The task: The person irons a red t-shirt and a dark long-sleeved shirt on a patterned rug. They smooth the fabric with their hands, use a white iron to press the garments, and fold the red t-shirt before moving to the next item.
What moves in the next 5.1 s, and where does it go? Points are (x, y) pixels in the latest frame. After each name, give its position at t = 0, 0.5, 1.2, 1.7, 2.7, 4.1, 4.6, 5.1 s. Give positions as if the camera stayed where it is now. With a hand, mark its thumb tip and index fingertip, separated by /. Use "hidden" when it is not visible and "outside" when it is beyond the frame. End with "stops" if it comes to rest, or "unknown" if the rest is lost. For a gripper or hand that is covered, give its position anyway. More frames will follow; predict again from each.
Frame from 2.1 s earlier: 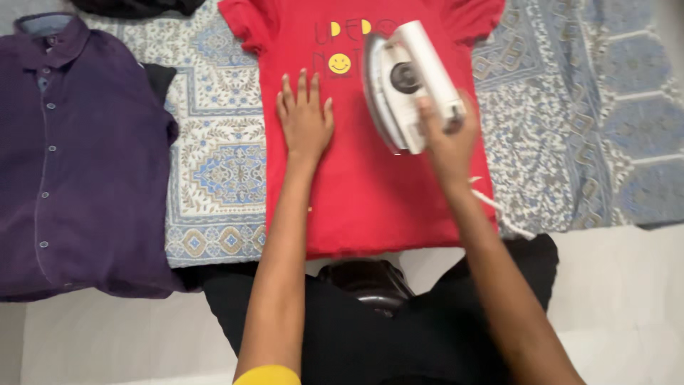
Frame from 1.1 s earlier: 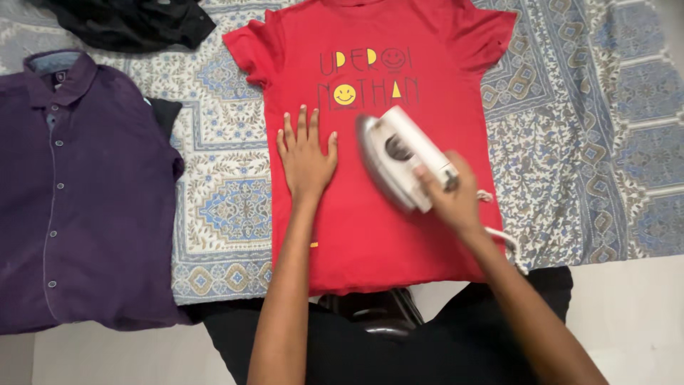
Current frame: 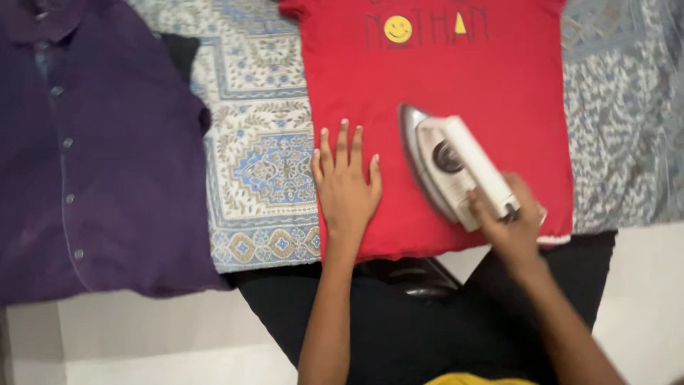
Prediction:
white clothes iron: (453, 168) (610, 121) (633, 93) (645, 55) stops
red printed t-shirt: (436, 86) (436, 86) (436, 86) (436, 86) (386, 77) (381, 70) (375, 62) (377, 61)
left hand: (375, 158)/(356, 129) (370, 169)/(355, 149) (353, 188)/(348, 178) (367, 184)/(360, 167) outside (429, 2)/outside outside outside
right hand: (472, 195)/(491, 184) (615, 137)/(625, 134) (648, 109)/(657, 103) (676, 121)/outside outside outside outside outside

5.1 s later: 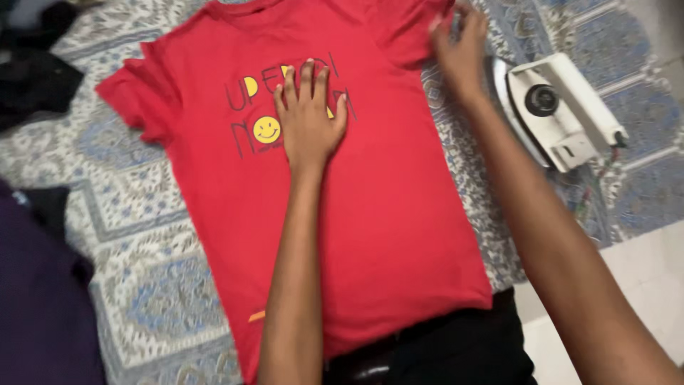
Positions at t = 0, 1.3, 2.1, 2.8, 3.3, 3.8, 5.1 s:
red printed t-shirt: (315, 166) (349, 207) (350, 153) (347, 150) (345, 147) (351, 143) (351, 143)
left hand: (341, 99)/(320, 70) (269, 364)/(266, 352) (207, 130)/(185, 120) (146, 55)/(132, 53) (135, 66)/(121, 65) unknown
right hand: (440, 25)/(461, 7) (508, 303)/(510, 287) (309, 139)/(309, 103) (273, 131)/(269, 96) (279, 128)/(275, 93) (286, 125)/(284, 94) (289, 126)/(289, 97)

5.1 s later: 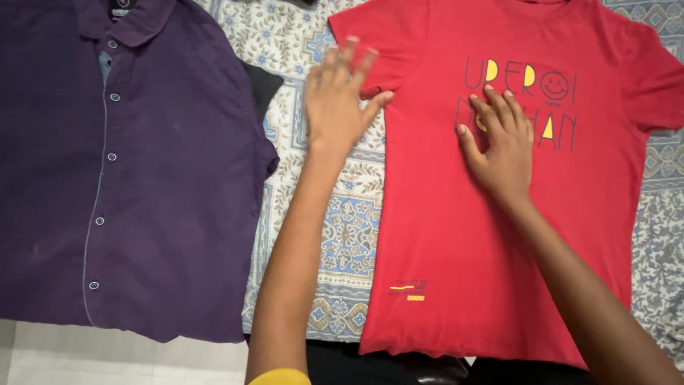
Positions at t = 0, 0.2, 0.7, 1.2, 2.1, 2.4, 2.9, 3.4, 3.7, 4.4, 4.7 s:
red printed t-shirt: (511, 176) (511, 176) (511, 176) (511, 176) (487, 187) (495, 191) (492, 186) (492, 186) (492, 186) (439, 204) (428, 203)
left hand: (390, 89)/(370, 47) (371, 79)/(345, 45) (378, 89)/(365, 53) (416, 276)/(397, 234) (371, 337)/(346, 331) (343, 327)/(345, 316) outside/(335, 372) (597, 190)/(601, 145) (557, 142)/(558, 98) (525, 181)/(528, 135) (560, 190)/(550, 159)
right hand: (460, 129)/(474, 99) (459, 129)/(472, 99) (463, 124)/(479, 91) (470, 265)/(484, 229) (595, 337)/(588, 336) (613, 370)/(603, 363) outside outside (658, 54)/(683, 48) (680, 80)/outside (671, 82)/outside

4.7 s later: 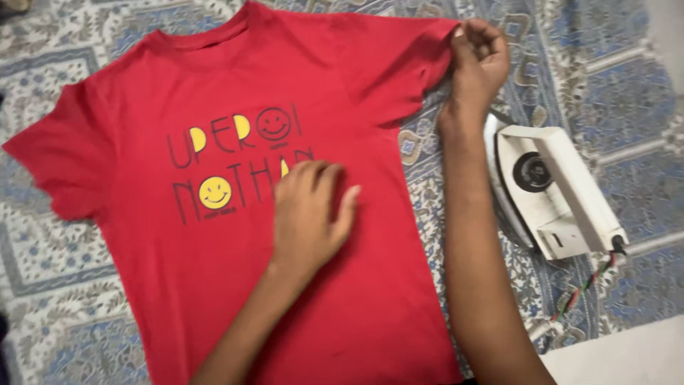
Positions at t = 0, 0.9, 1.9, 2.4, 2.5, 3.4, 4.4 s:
white clothes iron: (545, 188) (545, 188) (545, 188) (545, 188) (545, 188) (545, 188) (563, 195)
red printed t-shirt: (269, 237) (258, 234) (246, 238) (241, 238) (241, 240) (308, 282) (308, 282)
left hand: (360, 191)/(342, 165) (419, 130)/(406, 126) (417, 148)/(408, 128) (415, 145)/(402, 127) (415, 145)/(403, 127) (389, 120)/(373, 70) (379, 109)/(369, 69)
right hand: (460, 31)/(473, 23) (431, 45)/(441, 35) (429, 74)/(447, 69) (447, 65)/(459, 60) (455, 67)/(464, 61) (445, 51)/(450, 29) (578, 236)/(622, 217)

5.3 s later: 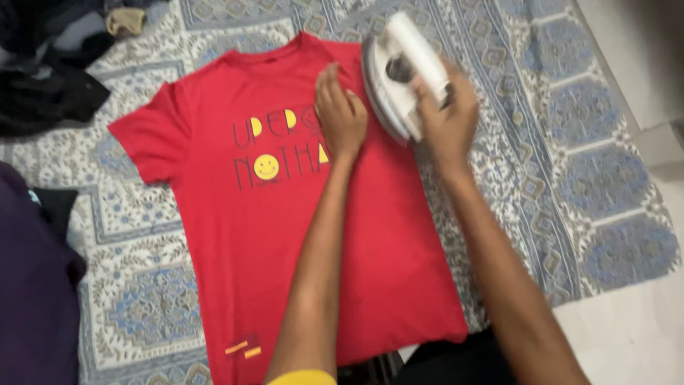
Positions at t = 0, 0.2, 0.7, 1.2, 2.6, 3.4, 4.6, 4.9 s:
white clothes iron: (404, 79) (388, 99) (471, 120) (418, 221) (422, 216) (204, 96) (237, 123) (293, 177)
left hand: (350, 93)/(335, 64) (350, 98)/(340, 69) (355, 92)/(349, 74) (347, 230)/(331, 197) (271, 250)/(243, 228) (183, 143)/(166, 123) (168, 145)/(153, 129) (172, 144)/(157, 127)
right hand: (421, 79)/(443, 54) (404, 102)/(416, 77) (490, 132)/(498, 114) (439, 239)/(442, 222) (456, 245)/(466, 235) (204, 103)/(207, 81) (233, 140)/(247, 110) (306, 193)/(314, 168)

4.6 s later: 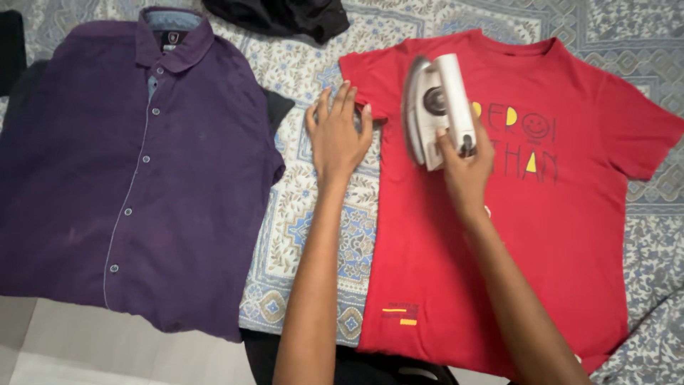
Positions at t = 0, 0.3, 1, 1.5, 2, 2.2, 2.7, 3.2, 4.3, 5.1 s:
white clothes iron: (437, 111) (485, 188) outside outside outside outside outside outside outside hidden
red printed t-shirt: (502, 201) (502, 201) (502, 201) (502, 201) (502, 201) (499, 221) (503, 229) (470, 188) (428, 207) outside
left hand: (367, 109)/(353, 88) (363, 108)/(353, 86) (378, 314)/(358, 278) (364, 336)/(347, 305) (368, 336)/(336, 307) (364, 334)/(336, 308) (338, 366)/(332, 355) (376, 132)/(375, 117) (350, 71)/(343, 65) outside
right hand: (444, 128)/(467, 103) (514, 213)/(522, 188) outside outside/(593, 378) outside/(612, 371) (583, 375)/(606, 363) outside (604, 164)/(611, 157) (537, 112)/(547, 104) outside

